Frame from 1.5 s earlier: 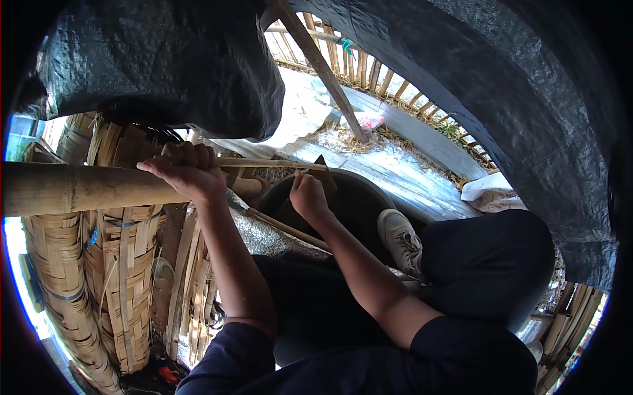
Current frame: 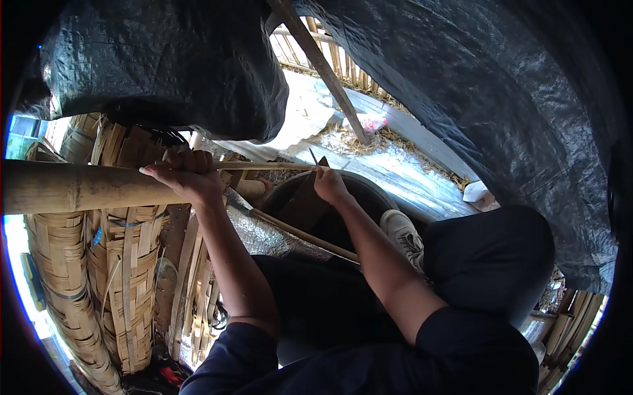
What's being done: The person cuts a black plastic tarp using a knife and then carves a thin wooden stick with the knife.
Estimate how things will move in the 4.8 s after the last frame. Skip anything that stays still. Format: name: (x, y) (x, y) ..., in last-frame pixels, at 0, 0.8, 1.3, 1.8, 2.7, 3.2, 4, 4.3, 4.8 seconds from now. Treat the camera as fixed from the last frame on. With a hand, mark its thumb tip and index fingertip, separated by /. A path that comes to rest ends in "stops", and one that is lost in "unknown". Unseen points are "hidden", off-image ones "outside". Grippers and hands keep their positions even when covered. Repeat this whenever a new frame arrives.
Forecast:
thin wooden stick: (242, 166) (241, 160) (248, 161) (246, 169) (232, 225) (227, 234) (231, 198) (239, 195) (244, 186)
small knife: (316, 163) (328, 171) (311, 174) (326, 171) (329, 189) (307, 182) (302, 182) (322, 184) (291, 180)
left hand: (140, 172)/(178, 170) (142, 164)/(179, 163) (144, 168)/(182, 161) (155, 159)/(195, 165) (163, 199)/(205, 197) (162, 236)/(202, 222) (143, 216)/(180, 206) (144, 216)/(184, 205) (147, 206)/(187, 197)
right hand: (317, 166)/(320, 180) (325, 167)/(329, 180) (309, 173)/(312, 188) (324, 172)/(326, 187) (325, 187)/(330, 187) (305, 188)/(310, 185) (301, 194)/(304, 194) (317, 192)/(319, 191) (295, 193)/(297, 191)

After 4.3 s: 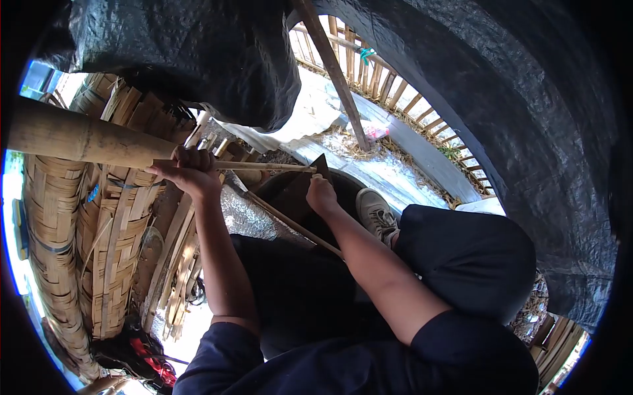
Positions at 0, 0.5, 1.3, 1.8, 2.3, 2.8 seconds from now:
small knife: (316, 176) (287, 167) (300, 174) (300, 172) (311, 175) (279, 171)
left hand: (146, 169)/(184, 167) (151, 158)/(189, 159) (152, 153)/(192, 154) (149, 154)/(188, 155) (149, 156)/(184, 157) (145, 163)/(177, 159)
right hand: (311, 183)/(313, 183) (290, 180)/(292, 178) (294, 181)/(300, 182) (293, 177)/(297, 182) (309, 189)/(315, 186) (277, 180)/(281, 176)

